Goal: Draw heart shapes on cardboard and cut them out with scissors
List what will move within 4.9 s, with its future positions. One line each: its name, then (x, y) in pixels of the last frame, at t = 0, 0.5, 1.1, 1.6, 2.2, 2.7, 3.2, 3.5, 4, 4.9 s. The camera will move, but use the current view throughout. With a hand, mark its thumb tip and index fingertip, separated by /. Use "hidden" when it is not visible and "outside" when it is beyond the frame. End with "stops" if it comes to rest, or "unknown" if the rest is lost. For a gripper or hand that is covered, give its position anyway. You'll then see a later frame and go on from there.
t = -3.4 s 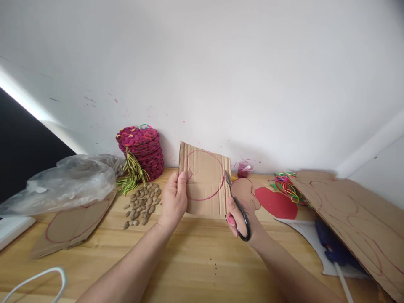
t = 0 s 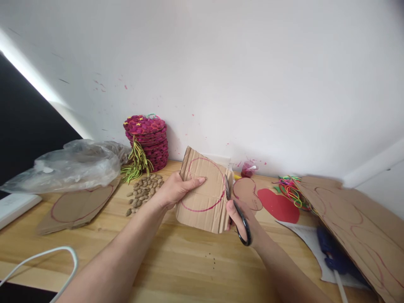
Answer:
small cardboard piece with red heart outline: (204, 189) (205, 189) (204, 189) (205, 189) (205, 189) (202, 188) (198, 189) (196, 190) (197, 193) (195, 186)
right hand: (226, 199)/(228, 220) (222, 200)/(229, 219) (220, 202)/(230, 218) (224, 201)/(229, 217) (221, 202)/(229, 218) (223, 202)/(227, 218) (221, 204)/(224, 221) (218, 205)/(222, 221) (222, 202)/(224, 221) (224, 199)/(221, 220)

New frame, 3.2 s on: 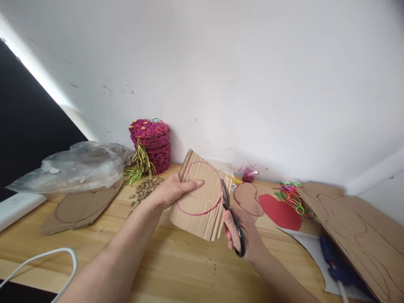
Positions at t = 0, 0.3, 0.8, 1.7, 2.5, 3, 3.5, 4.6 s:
small cardboard piece with red heart outline: (200, 193) (198, 194) (199, 197) (197, 190) (199, 202) stops
left hand: (204, 183)/(203, 179) (204, 184)/(202, 180) (204, 186)/(203, 183) (204, 184)/(200, 180) (207, 194)/(205, 190) stops

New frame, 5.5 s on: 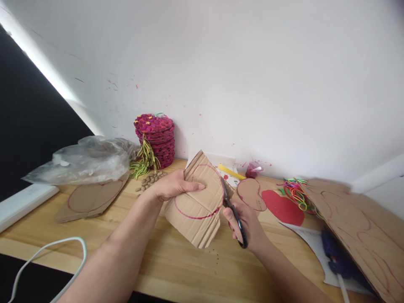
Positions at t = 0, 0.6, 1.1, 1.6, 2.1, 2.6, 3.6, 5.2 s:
small cardboard piece with red heart outline: (197, 197) (198, 204) (199, 203) (199, 204) (198, 204) (196, 204) (217, 176) (219, 180)
black-handled scissors: (230, 208) (234, 210) (234, 210) (234, 210) (234, 208) (233, 209) (245, 197) hidden
left hand: (207, 189)/(207, 182) (208, 195)/(209, 189) (209, 196)/(209, 189) (209, 195)/(209, 189) (209, 195)/(210, 188) (206, 195)/(209, 188) (212, 176)/(209, 173) (218, 181)/(211, 175)
right hand: (223, 207)/(233, 220) (227, 205)/(232, 221) (227, 205)/(231, 222) (228, 205)/(236, 224) (227, 204)/(236, 220) (225, 206)/(237, 221) (233, 192)/(241, 206) unknown

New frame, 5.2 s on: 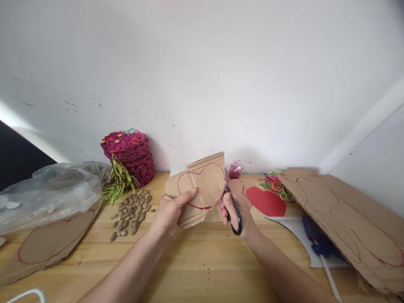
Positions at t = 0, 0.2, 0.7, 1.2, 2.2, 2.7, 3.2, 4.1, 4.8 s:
small cardboard piece with red heart outline: (199, 188) (199, 188) (196, 187) (194, 186) (202, 175) (199, 178) (186, 189) (190, 192) (191, 191)
black-handled scissors: hidden (229, 197) (228, 198) (226, 201) (227, 201) (226, 203) (219, 210) (225, 208) (227, 207)
left hand: (198, 189)/(192, 184) (197, 189)/(192, 186) (194, 188)/(190, 186) (191, 187)/(187, 185) (215, 200)/(213, 198) (218, 186)/(218, 203) (206, 191)/(216, 212) (211, 193)/(219, 210) (215, 191)/(221, 207)

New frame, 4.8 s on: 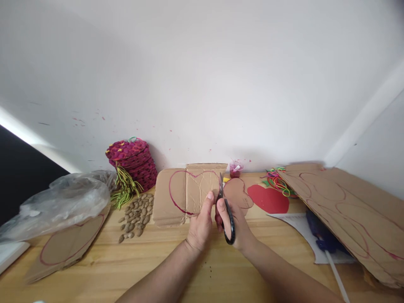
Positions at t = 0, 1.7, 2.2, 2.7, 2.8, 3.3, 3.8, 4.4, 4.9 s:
small cardboard piece with red heart outline: (190, 192) (187, 183) (188, 183) (188, 184) (188, 184) (188, 181) (188, 181) (187, 178) (186, 175)
left hand: (212, 190)/(220, 207) (206, 188)/(209, 189) unknown

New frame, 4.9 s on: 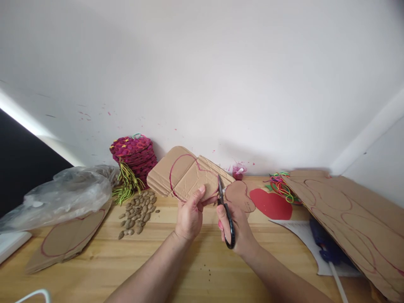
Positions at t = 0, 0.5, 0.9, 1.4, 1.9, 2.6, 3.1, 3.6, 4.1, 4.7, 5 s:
left hand: (207, 187)/(201, 176) (203, 185)/(195, 172) (203, 183)/(193, 170) (205, 186)/(195, 172) (205, 187)/(199, 173) (206, 186)/(197, 171) stops
right hand: (216, 205)/(221, 221) (214, 206)/(221, 220) (217, 203)/(223, 218) (219, 201)/(222, 215) (219, 200)/(222, 214) (220, 201)/(225, 216) (220, 200)/(226, 217) stops

